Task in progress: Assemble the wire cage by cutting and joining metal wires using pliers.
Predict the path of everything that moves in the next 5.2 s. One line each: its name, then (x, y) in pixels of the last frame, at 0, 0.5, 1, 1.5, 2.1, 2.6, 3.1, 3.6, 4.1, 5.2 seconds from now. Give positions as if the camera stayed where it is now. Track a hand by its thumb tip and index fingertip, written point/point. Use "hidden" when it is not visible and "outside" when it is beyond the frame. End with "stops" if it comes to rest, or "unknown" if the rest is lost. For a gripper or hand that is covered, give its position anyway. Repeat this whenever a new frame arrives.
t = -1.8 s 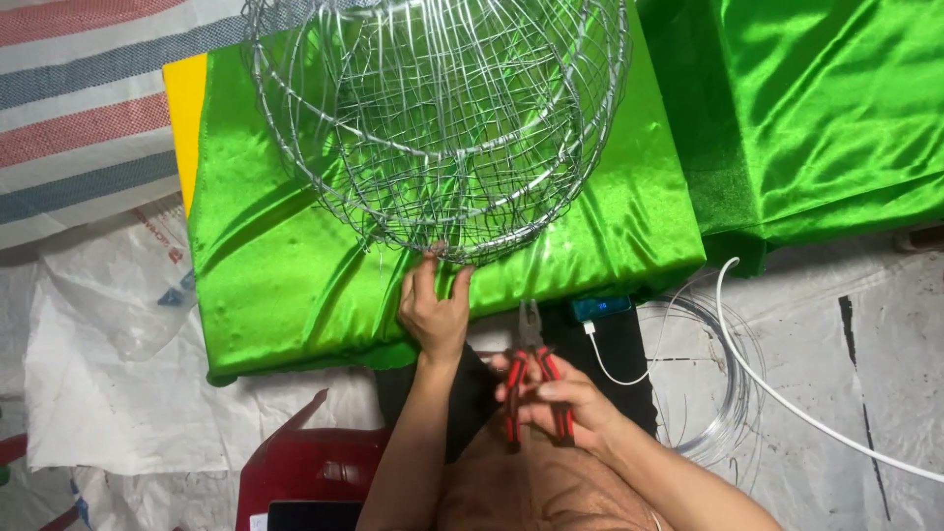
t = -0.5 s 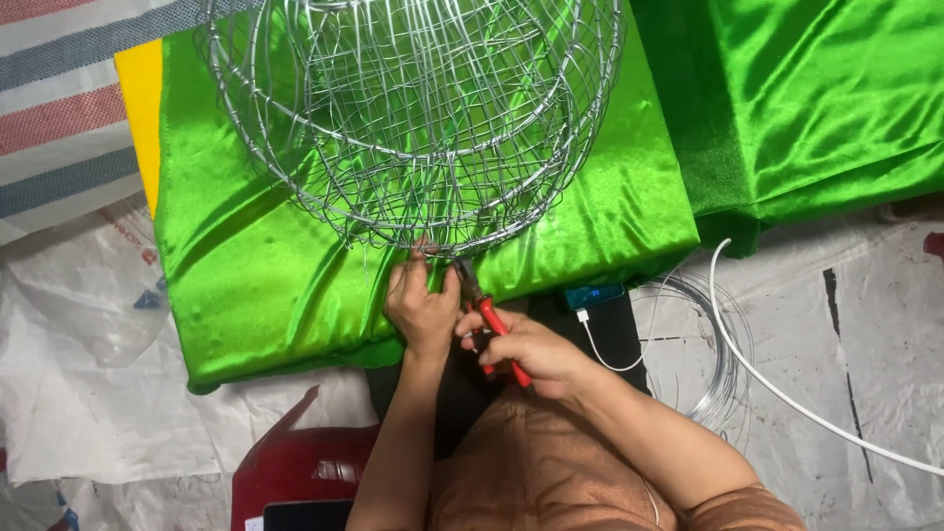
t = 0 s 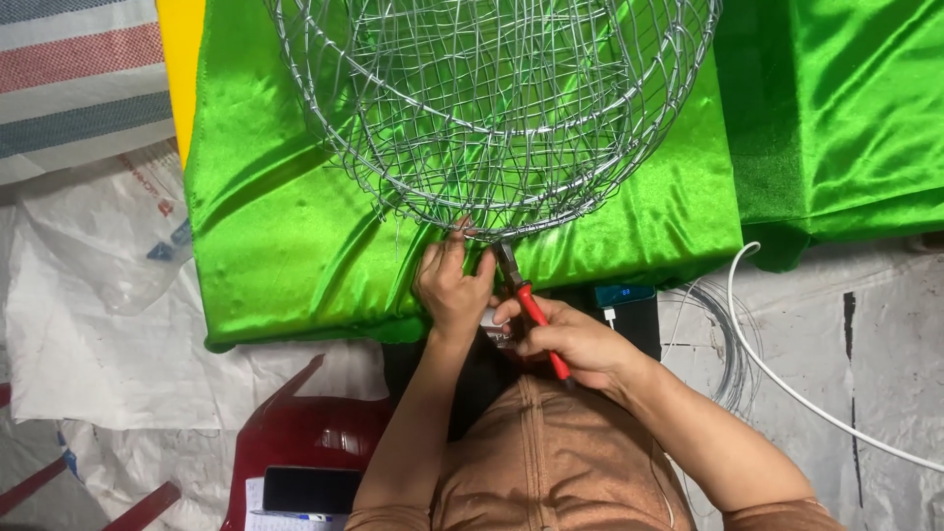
red-handled pliers: (525, 299) (522, 295) (524, 291) (525, 292) (528, 294) (530, 293) (536, 293) (537, 287) stops
left hand: (484, 252)/(463, 230) (479, 254)/(466, 230) (478, 258)/(466, 226) (476, 257)/(465, 228) (476, 238)/(471, 226) stops
right hand: (519, 353)/(494, 320) (519, 334)/(498, 310) (533, 324)/(508, 311) (529, 322)/(507, 317) (525, 339)/(504, 319) (516, 332)/(502, 318) (529, 332)/(516, 319) (532, 320)/(513, 306) (525, 308)/(516, 314) (529, 305)/(527, 319)

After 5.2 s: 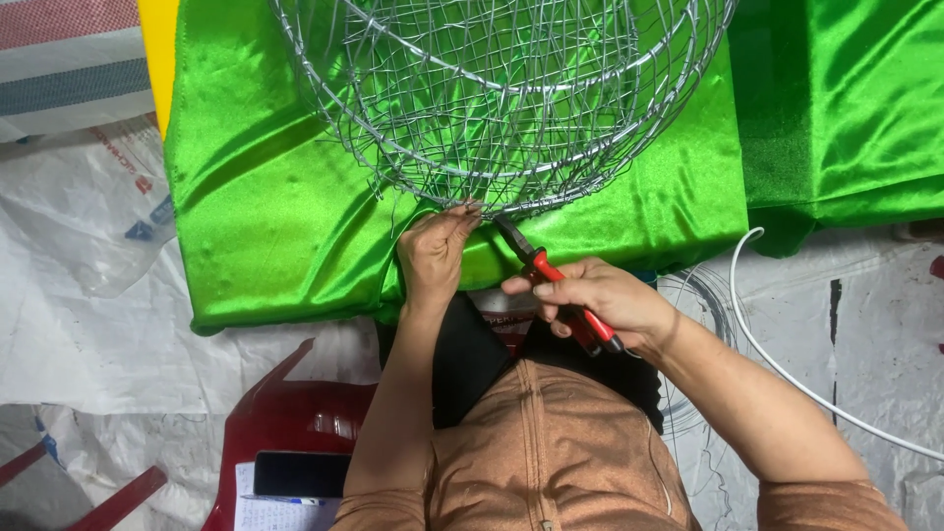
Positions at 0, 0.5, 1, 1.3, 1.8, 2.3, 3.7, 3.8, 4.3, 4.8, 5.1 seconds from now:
silver wire cage: (501, 77) (494, 70) (495, 70) (494, 71) (496, 44) (476, 18) (460, 3) outside outside outside outside
red-handled pliers: (541, 270) (533, 275) (536, 273) (536, 271) (613, 291) (696, 156) (657, 156) stops
left hand: (475, 216)/(479, 216) (473, 214)/(475, 208) (473, 213)/(474, 205) (470, 209)/(472, 203) (461, 225)/(458, 201) (478, 218)/(478, 193) (476, 188)/(470, 173) (474, 186)/(473, 175) (444, 210)/(439, 190) (461, 205)/(458, 184) (500, 186)/(482, 158)
right hand: (533, 293)/(531, 308) (527, 302)/(531, 319) (528, 295)/(522, 307) (529, 284)/(538, 311) (594, 324)/(591, 338) (651, 195)/(674, 195) (540, 257)/(531, 233) (543, 237)/(535, 210) (528, 190)/(533, 186) (558, 165)/(574, 158) (538, 170)/(550, 169)

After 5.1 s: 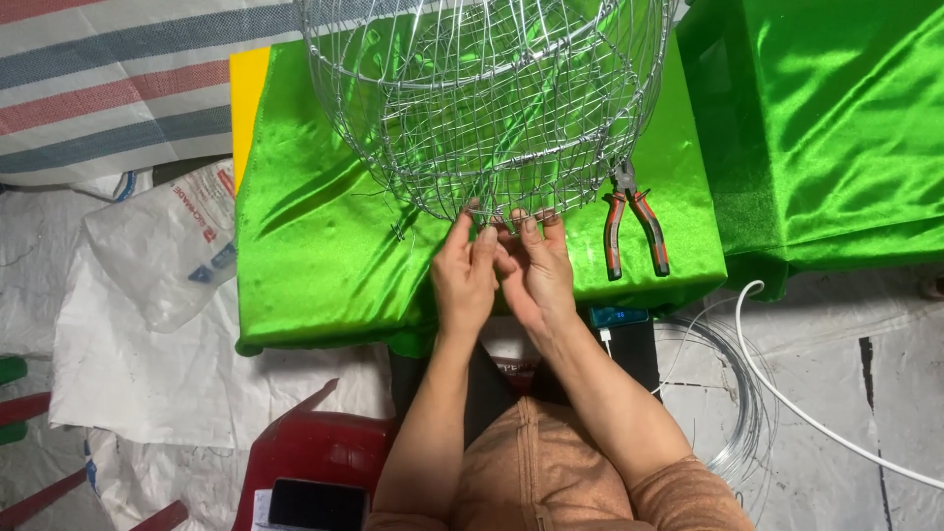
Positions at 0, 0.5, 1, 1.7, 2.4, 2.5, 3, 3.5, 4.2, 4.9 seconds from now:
silver wire cage: (487, 86) (488, 88) (480, 91) (479, 66) (478, 67) (476, 80) (459, 99) (449, 108) (458, 100) (457, 101)
red-handled pliers: (630, 209) (630, 209) (630, 209) (630, 209) (630, 209) (630, 209) (630, 209) (630, 209) (634, 214) (528, 336)
left hand: (493, 228)/(481, 207) (495, 216)/(494, 201) (492, 212)/(498, 207) outside outside outside (484, 284)/(479, 274) (506, 286)/(481, 277) (480, 283)/(482, 273) (493, 273)/(505, 261)
right hand: (528, 217)/(538, 216) (529, 222)/(536, 219) (527, 219)/(538, 211) (476, 271)/(481, 240) (470, 287)/(483, 264) (476, 320)/(464, 295) (528, 285)/(526, 273) (523, 284)/(514, 268) (623, 250)/(638, 258) (546, 417)/(519, 370)

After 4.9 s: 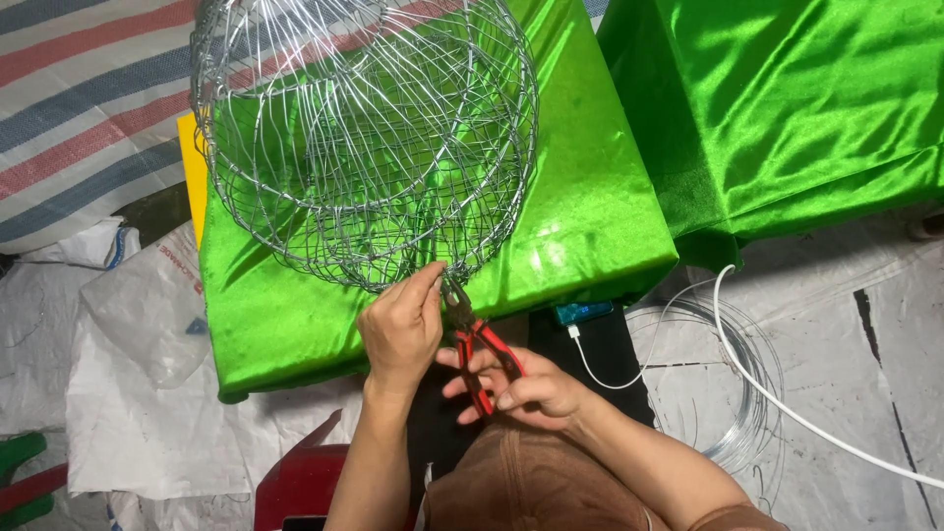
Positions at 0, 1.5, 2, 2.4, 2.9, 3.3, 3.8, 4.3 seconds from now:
silver wire cage: (366, 127) (362, 142) (360, 153) (361, 146) (359, 147) (365, 148) stops
left hand: (433, 282)/(443, 268) (446, 283)/(451, 287) (440, 282)/(448, 284) (430, 278)/(441, 274) (420, 285)/(433, 268) (417, 285)/(426, 265) (422, 284)/(424, 284) (437, 280)/(427, 290)
right hand: (503, 412)/(470, 371) (470, 357)/(444, 369) (472, 354)/(452, 364) (474, 361)/(467, 354) (497, 400)/(488, 379) (498, 402)/(485, 378) (485, 381)/(491, 373) (520, 378)/(522, 361)

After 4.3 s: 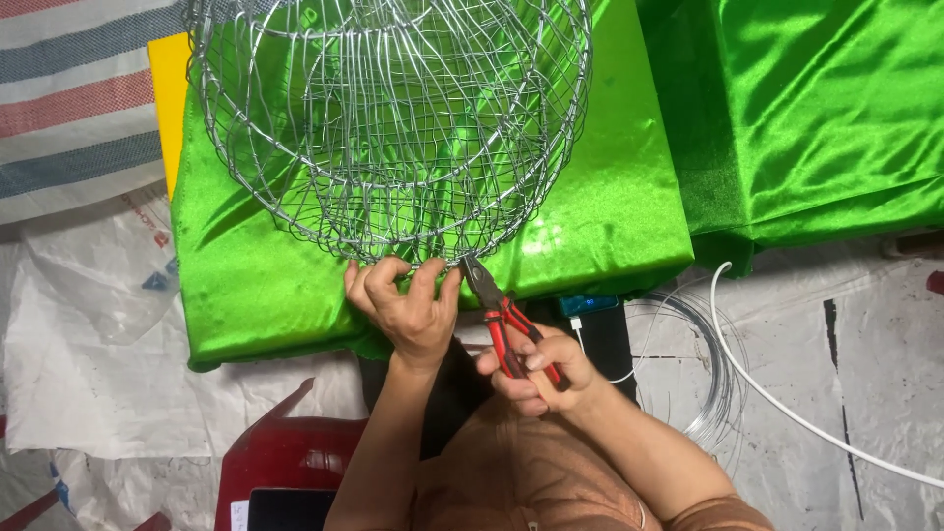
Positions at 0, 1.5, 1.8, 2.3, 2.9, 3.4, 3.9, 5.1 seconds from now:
silver wire cage: (389, 109) (417, 109) (421, 110) (420, 73) (450, 41) (445, 39) (484, 58) (476, 95)
red-handled pliers: (501, 317) (558, 295) (596, 257) (595, 187) (620, 206) stops
green satin cloth: (428, 177) (428, 177) (428, 177) (428, 177) (428, 177) (473, 159) (458, 171) (459, 184)
left hand: (453, 260)/(440, 270) (358, 285)/(308, 265) (406, 285)/(363, 257) (392, 229)/(382, 193) (438, 192)/(429, 142) (344, 167)/(315, 126) (225, 145)/(196, 117) (320, 195)/(305, 184)
right hand: (531, 370)/(533, 352) (539, 350)/(536, 312) (565, 299)/(572, 262) (577, 224)/(598, 198) (527, 178)/(515, 192) (527, 202)/(504, 204) (550, 232)/(530, 227) (487, 368)/(472, 345)

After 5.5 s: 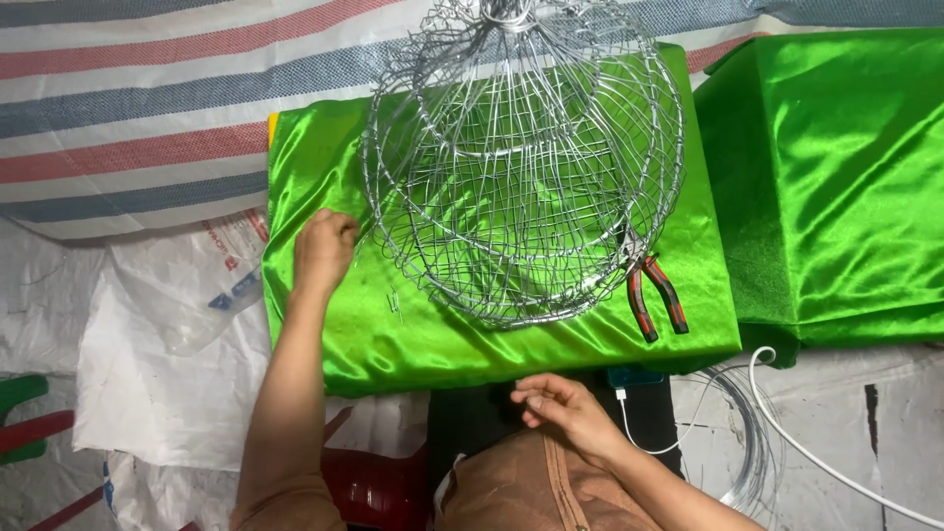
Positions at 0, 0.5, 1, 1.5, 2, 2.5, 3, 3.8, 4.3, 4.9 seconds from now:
short thin wire piece: hidden hidden hidden (359, 246) (325, 164) hidden hidden hidden hidden hidden
left hand: (354, 231)/(361, 228) (371, 252)/(364, 244) (324, 241)/(336, 236) (346, 262)/(349, 261) (319, 181)/(326, 170) (329, 140)/(319, 123) (306, 141)/(302, 139) (226, 125)/(225, 129) (241, 153)/(238, 150) (201, 173)/(194, 171)
right hand: (530, 401)/(516, 388) (531, 398)/(517, 390) (530, 396)/(516, 388) (530, 395)/(516, 387) (531, 387)/(516, 382) (550, 385)/(534, 380) (620, 353)/(618, 335) (615, 309)/(635, 280) (663, 304)/(706, 268) (663, 303)/(702, 263)

